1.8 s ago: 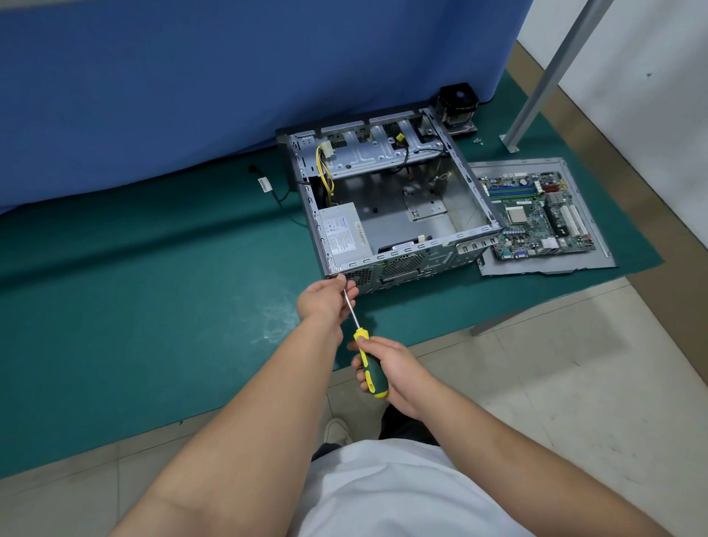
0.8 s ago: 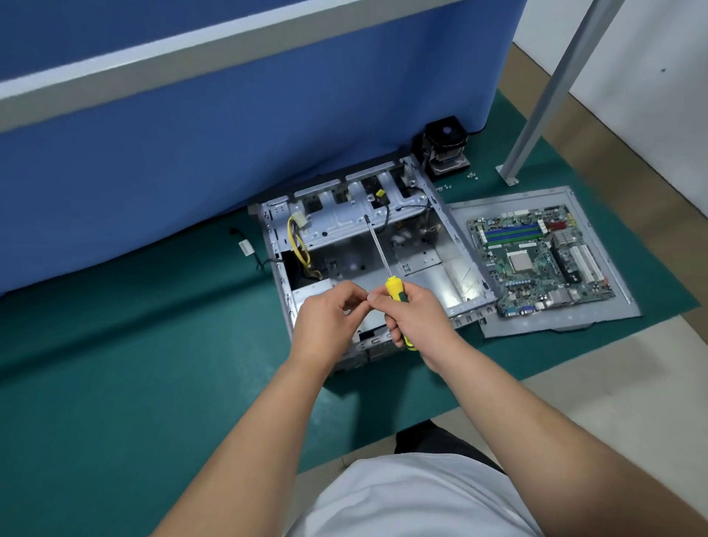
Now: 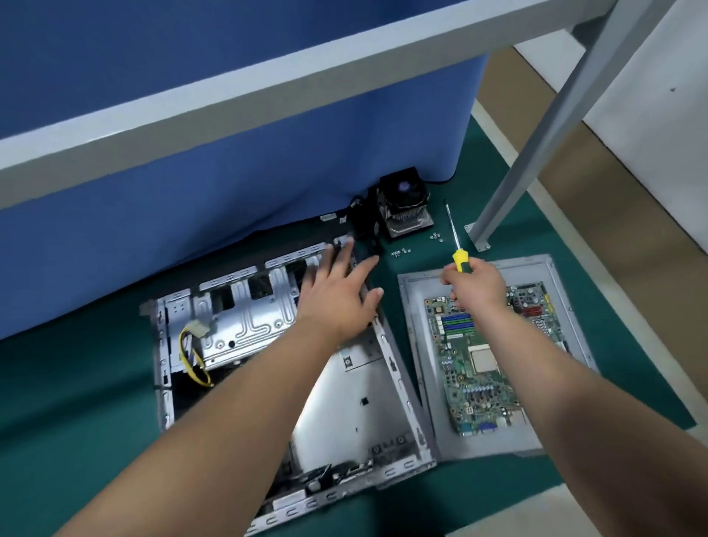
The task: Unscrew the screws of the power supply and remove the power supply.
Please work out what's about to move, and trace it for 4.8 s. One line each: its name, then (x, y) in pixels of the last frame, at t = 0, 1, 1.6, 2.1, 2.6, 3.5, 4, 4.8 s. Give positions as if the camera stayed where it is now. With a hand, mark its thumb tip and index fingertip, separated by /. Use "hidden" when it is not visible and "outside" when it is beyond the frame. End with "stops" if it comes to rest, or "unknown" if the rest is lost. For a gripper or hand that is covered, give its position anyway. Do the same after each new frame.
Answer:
yellow and green screwdriver: (461, 260) (458, 233) (429, 322) (424, 345) (435, 415) hidden hidden hidden
left hand: (380, 288)/(373, 254) (377, 284)/(366, 252) (355, 304)/(345, 264) (317, 345)/(301, 300) (277, 389)/(276, 350) (228, 525)/(211, 465) (195, 523)/(206, 462) outside/(207, 459)
right hand: (448, 275)/(446, 276) (452, 238)/(453, 244) (426, 325)/(434, 328) (433, 355)/(437, 341) (407, 326)/(404, 322) (238, 530)/(263, 468) (261, 511)/(274, 478) outside/(249, 475)

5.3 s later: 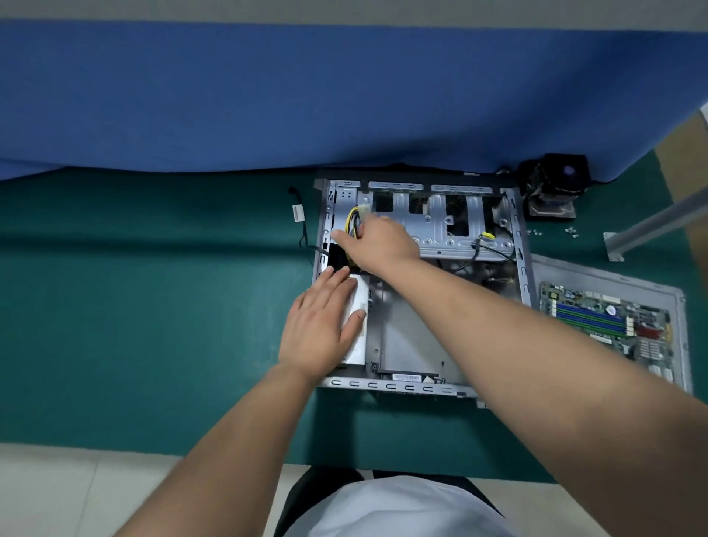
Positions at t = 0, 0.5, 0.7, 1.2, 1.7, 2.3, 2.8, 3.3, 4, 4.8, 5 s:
gray power supply with yellow cables: (352, 319) (350, 317) (351, 317) (352, 320) (353, 317) (344, 317) (342, 315) (340, 308) (342, 307) (387, 300) (406, 289)
left hand: (357, 309)/(350, 281) (361, 311)/(350, 286) (368, 338)/(355, 288) (344, 366)/(353, 294) (347, 362)/(354, 292) (320, 278)/(328, 242) (321, 278)/(329, 244) (322, 278)/(329, 244) (323, 278)/(330, 244) (334, 297)/(352, 267) (384, 344)/(378, 275)
right hand: (338, 232)/(362, 226) (385, 265)/(390, 269) (394, 304)/(390, 297) (380, 322)/(370, 316) (380, 313)/(371, 311) (329, 368)/(355, 298) (342, 375)/(353, 307) (347, 358)/(350, 304) (355, 359)/(358, 305) (389, 352)/(419, 283) (395, 325)/(437, 275)

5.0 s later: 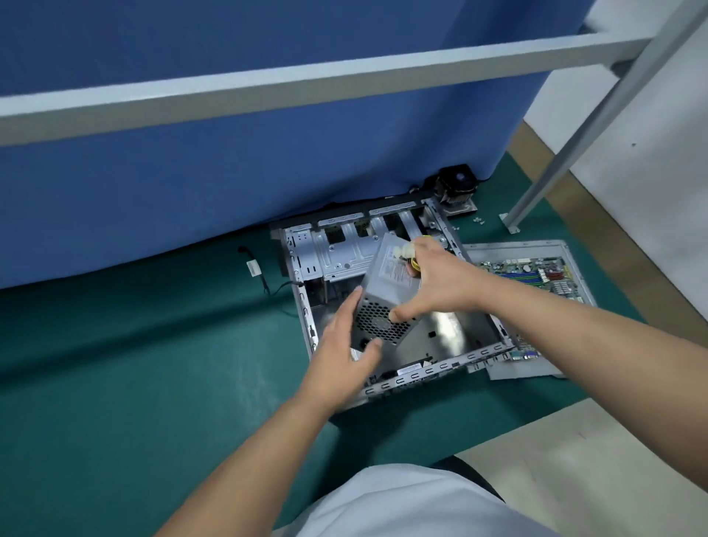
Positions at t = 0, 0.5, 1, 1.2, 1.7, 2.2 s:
gray power supply with yellow cables: (388, 290) (428, 245) (519, 233) (553, 237) (542, 301) (537, 306)
left hand: (387, 339)/(363, 286) (442, 256)/(381, 217) (522, 223)/(497, 213) (547, 221)/(502, 221) (530, 299)/(510, 298) (525, 305)/(510, 304)
right hand: (392, 320)/(407, 272) (476, 213)/(480, 191) (557, 234)/(553, 221) (579, 242)/(578, 233) (560, 294)/(565, 282) (553, 297)/(572, 284)

